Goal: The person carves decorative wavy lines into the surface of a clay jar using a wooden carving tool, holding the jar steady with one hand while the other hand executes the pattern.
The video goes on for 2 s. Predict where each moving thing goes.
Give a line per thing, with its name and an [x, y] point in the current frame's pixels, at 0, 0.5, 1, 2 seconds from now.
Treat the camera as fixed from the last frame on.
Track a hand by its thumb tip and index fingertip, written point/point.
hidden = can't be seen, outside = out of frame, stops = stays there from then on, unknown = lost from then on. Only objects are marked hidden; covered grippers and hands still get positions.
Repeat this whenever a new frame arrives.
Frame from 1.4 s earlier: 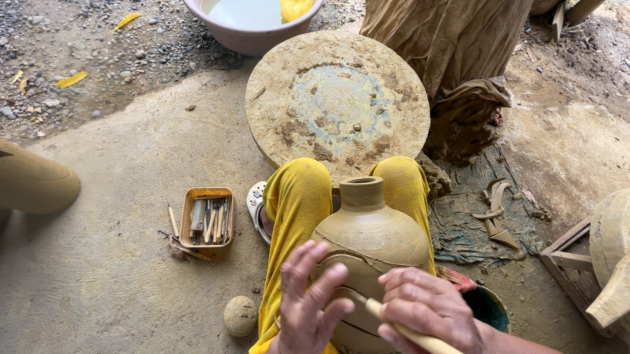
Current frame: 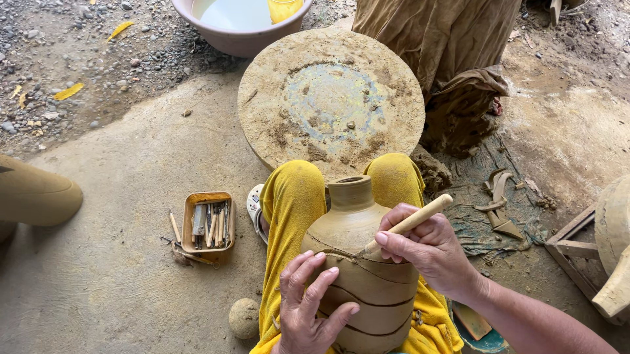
wooden carving tool: [408, 224] [415, 232] [422, 236] [432, 246]
right hand: [383, 237]/[384, 241] [389, 242]/[389, 246] [396, 248]/[393, 250] [409, 258]/[404, 257]

